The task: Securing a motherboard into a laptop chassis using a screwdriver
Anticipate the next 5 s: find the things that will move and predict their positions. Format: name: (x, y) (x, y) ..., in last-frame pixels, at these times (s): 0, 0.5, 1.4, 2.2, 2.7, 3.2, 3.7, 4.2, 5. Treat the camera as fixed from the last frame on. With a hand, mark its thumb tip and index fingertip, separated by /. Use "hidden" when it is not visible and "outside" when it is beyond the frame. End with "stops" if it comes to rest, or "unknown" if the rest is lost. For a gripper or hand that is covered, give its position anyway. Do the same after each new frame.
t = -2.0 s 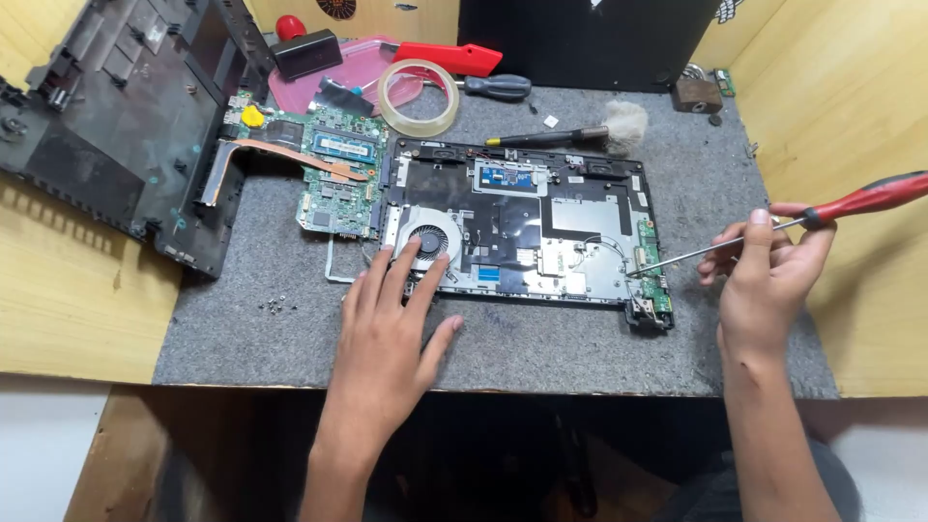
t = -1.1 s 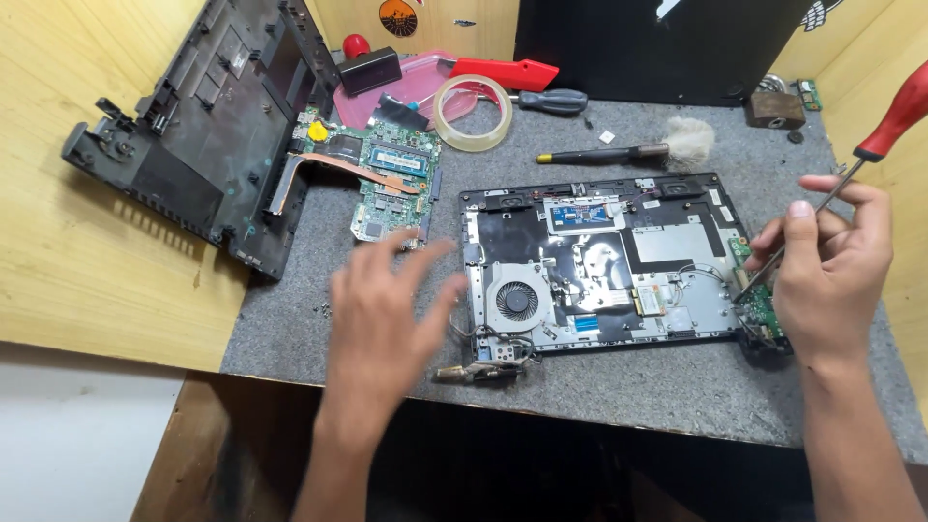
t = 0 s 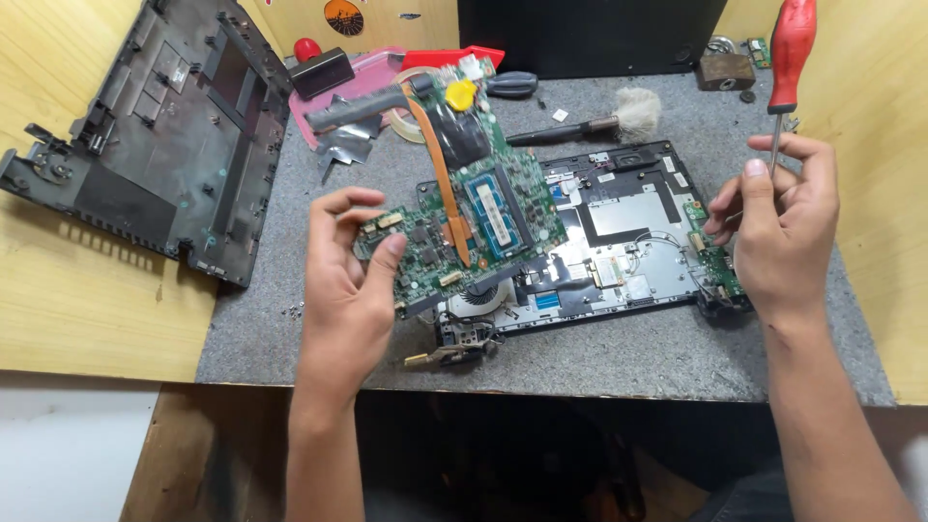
red-handled screwdriver: (780, 113) (770, 120) (763, 123) (748, 128) (698, 153) (527, 76) (523, 59) (569, 250) (540, 296)
green motherboard with copper heat pipe: (452, 196) (492, 224) (406, 260) (494, 165) (432, 218) (529, 201) (438, 225) (451, 229) (446, 240)
left hand: (400, 239)/(383, 204) (440, 257)/(423, 241) (490, 193)/(456, 183) (432, 141)/(414, 118) (438, 317)/(387, 318) (332, 319)/(362, 283) (404, 253)/(378, 214) (438, 274)/(409, 240) (423, 295)/(412, 254)
right hand: (756, 160)/(757, 149) (748, 166)/(749, 156) (746, 169)/(745, 161) (734, 173)/(731, 162) (667, 194)/(627, 204) (519, 105)/(547, 157) (508, 84)/(528, 112) (571, 320)/(573, 257) (551, 327)/(544, 299)

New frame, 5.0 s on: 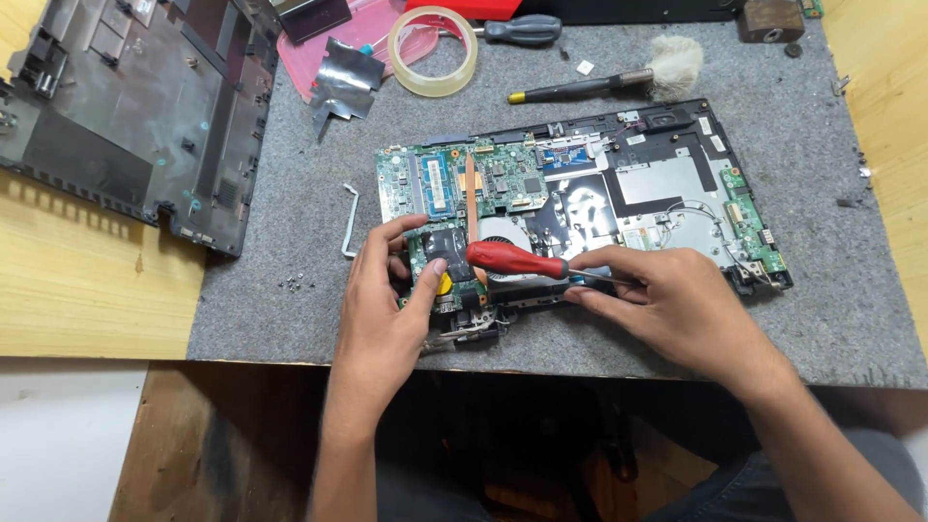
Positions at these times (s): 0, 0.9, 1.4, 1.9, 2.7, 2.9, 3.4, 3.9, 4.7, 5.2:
red-handled screwdriver: (563, 270) (548, 290) (534, 319) (674, 199) (690, 173) (597, 216) (587, 252) (587, 280) (583, 282) (560, 305)
green motherboard with copper heat pipe: (461, 206) (455, 207) (479, 161) (485, 157) (541, 200) (538, 194) (541, 194) (536, 199) (548, 194) (548, 194)
display cable with gold connector: (447, 336) (447, 336) (447, 336) (447, 336) (447, 336) (447, 336) (447, 336) (447, 336) (453, 330) (422, 326)
left hand: (437, 267)/(423, 221) (426, 269)/(418, 234) (394, 208)/(347, 162) (392, 164)/(349, 105) (481, 139)/(485, 102) (464, 152)/(470, 120) (479, 189)/(485, 167) (475, 209)/(474, 175) (459, 339)/(449, 342) (405, 344)/(394, 324)
right hand: (573, 303)/(566, 272) (563, 306)/(557, 281) (561, 326)/(542, 305) (662, 222)/(666, 208) (686, 201)/(690, 188) (592, 306)/(608, 224) (593, 291)/(594, 235) (603, 296)/(594, 255) (598, 293)/(587, 257) (571, 320)/(554, 269)

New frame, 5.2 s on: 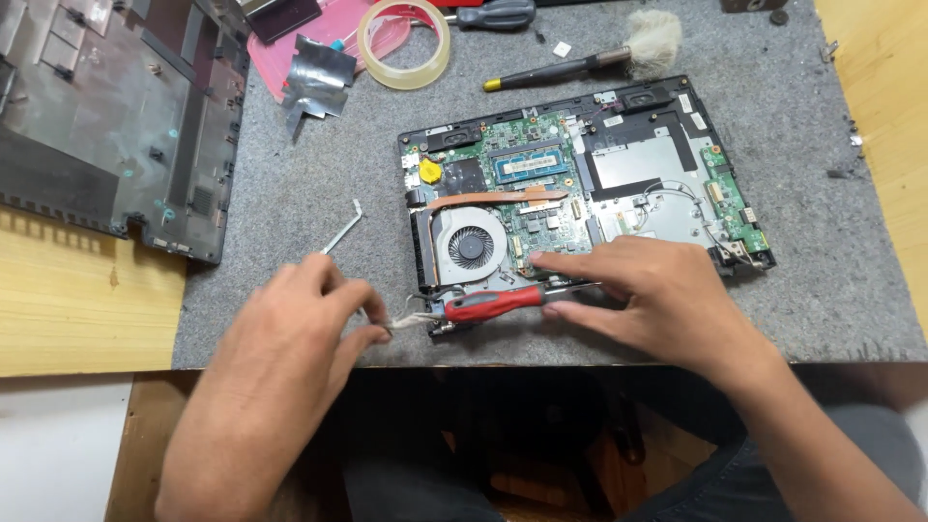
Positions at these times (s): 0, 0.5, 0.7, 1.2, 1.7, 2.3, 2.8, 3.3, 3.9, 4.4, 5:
red-handled screwdriver: (541, 294) (833, 118) (757, 184) (633, 258) (621, 271) (686, 201) (577, 257) (580, 258) (577, 284) (693, 207) (708, 169)
green motherboard with copper heat pipe: (510, 186) (510, 186) (510, 186) (518, 184) (523, 182) (522, 180) (517, 179) (519, 180) (514, 180) (526, 176) (535, 174)
display cable with gold connector: (403, 322) (609, 273) (576, 320) stops
left hand: (383, 341)/(372, 321) (609, 272)/(664, 225) (542, 225)/(567, 155) (487, 229)/(461, 161) (519, 271)/(525, 205) (506, 263)/(504, 203) (449, 217)/(417, 155) (445, 221)/(428, 153) (441, 220)/(407, 159) (548, 248)/(556, 180) (581, 261)/(561, 185)
right hand: (553, 310)/(533, 258) (829, 120)/(859, 101) (701, 179)/(719, 155) (639, 243)/(629, 224) (629, 272)/(613, 234) (694, 213)/(678, 192) (581, 280)/(587, 211) (588, 273)/(591, 207) (607, 276)/(575, 256) (699, 218)/(686, 187) (713, 195)/(712, 187)

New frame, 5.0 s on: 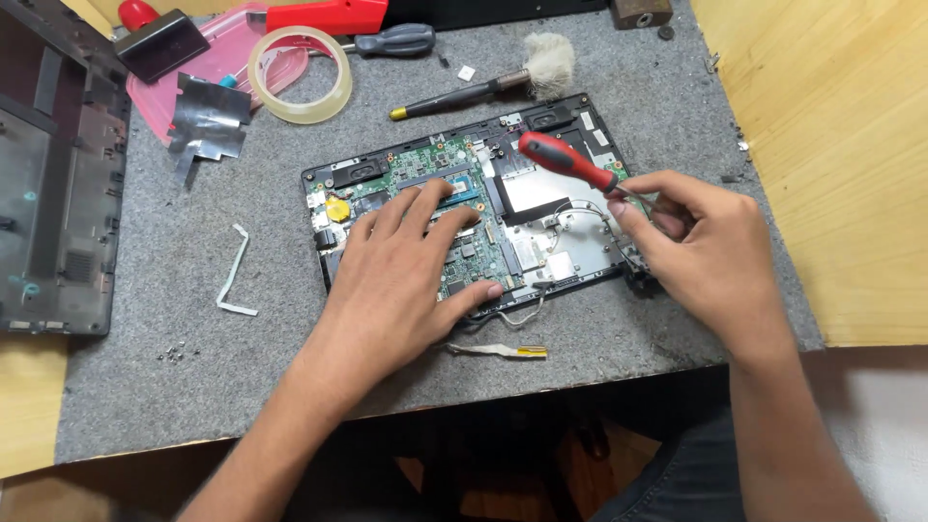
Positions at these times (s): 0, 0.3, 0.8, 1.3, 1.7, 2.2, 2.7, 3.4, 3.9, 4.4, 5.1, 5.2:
red-handled screwdriver: (609, 184) (597, 184) (599, 180) (591, 184) (592, 188) (591, 185) (592, 189) (607, 168) (665, 151) (761, 124) (741, 175) (725, 154)
left hand: (498, 289)/(470, 212) (506, 284)/(479, 173) (499, 246)/(440, 157) (497, 262)/(446, 156) (486, 250)/(462, 166) (523, 245)/(473, 138) (520, 274)/(455, 146) (513, 243)/(472, 132) (147, 401)/(156, 380) (203, 355)/(200, 350) (383, 303)/(383, 301) (384, 309)/(384, 306)
right hand: (617, 209)/(616, 201) (599, 212)/(611, 200) (606, 204)/(611, 199) (603, 208)/(608, 200) (600, 216)/(606, 200) (597, 208)/(604, 201) (595, 216)/(605, 201) (622, 195)/(622, 187) unknown

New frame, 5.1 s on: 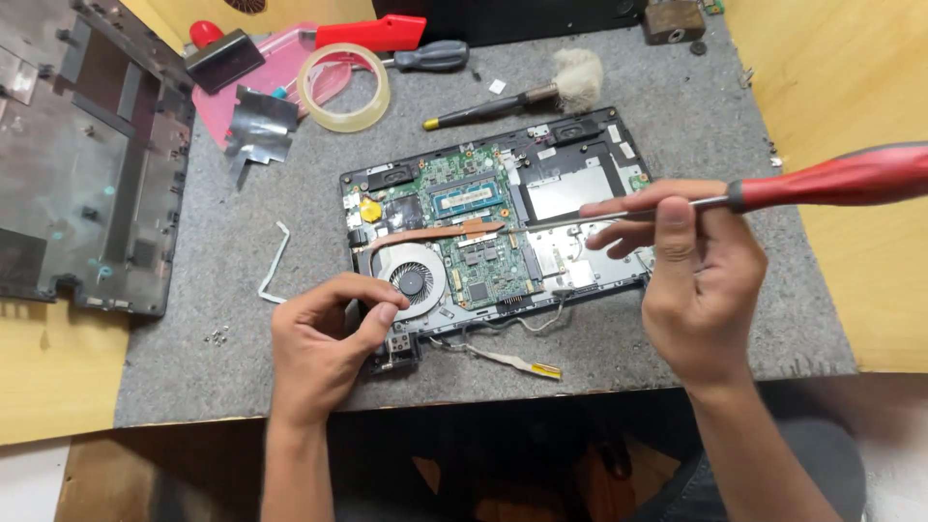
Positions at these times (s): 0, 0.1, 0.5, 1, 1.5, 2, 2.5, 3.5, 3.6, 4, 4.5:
red-handled screwdriver: (737, 196) (725, 175) (650, 196) (627, 200) (617, 208) (613, 217) (617, 234) (611, 273) (610, 276) (644, 255) (602, 272)
tiny screw: (405, 303) (405, 310) (391, 286) (408, 297) (413, 296) (411, 299) (408, 299) (412, 295) (413, 294) (427, 300) (423, 308)
left hand: (396, 304)/(397, 302) (397, 310)/(397, 307) (382, 287)/(383, 278) (401, 299)/(403, 287) (411, 303)/(401, 268) (412, 304)/(404, 272) (406, 303)/(409, 288) (412, 302)/(409, 285) (413, 305)/(409, 285) (421, 308)/(419, 287) (425, 313)/(420, 289)
right hand: (668, 202)/(637, 209) (667, 186)/(637, 198) (597, 212)/(575, 216) (568, 218)/(548, 221) (560, 227)/(539, 230) (555, 235)/(538, 238) (553, 251)/(539, 251) (533, 287)/(523, 276) (529, 287)/(530, 284) (568, 270)/(567, 267) (533, 289)/(525, 280)

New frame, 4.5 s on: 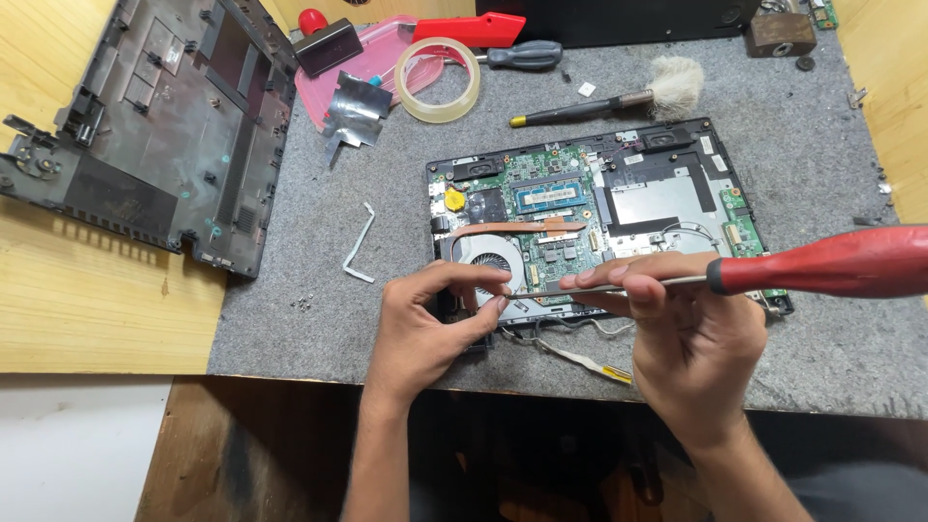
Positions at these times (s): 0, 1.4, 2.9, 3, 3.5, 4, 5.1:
red-handled screwdriver: (715, 277) (775, 229) (765, 207) (760, 208) (753, 209) (726, 223) hidden
tiny screw: (506, 296) (554, 287) (617, 287) (616, 287) (615, 288) (617, 289) hidden
left hand: (507, 301)/(506, 278) (512, 302)/(517, 277) (593, 342)/(600, 284) (592, 343)/(600, 284) (592, 340)/(601, 284) (595, 333)/(604, 279) (870, 142)/outside
right hand: (641, 286)/(624, 278) (687, 257)/(680, 247) (698, 233)/(697, 231) (693, 233)/(693, 234) (689, 236)/(690, 235) (665, 250)/(674, 242) (740, 226)/(744, 163)

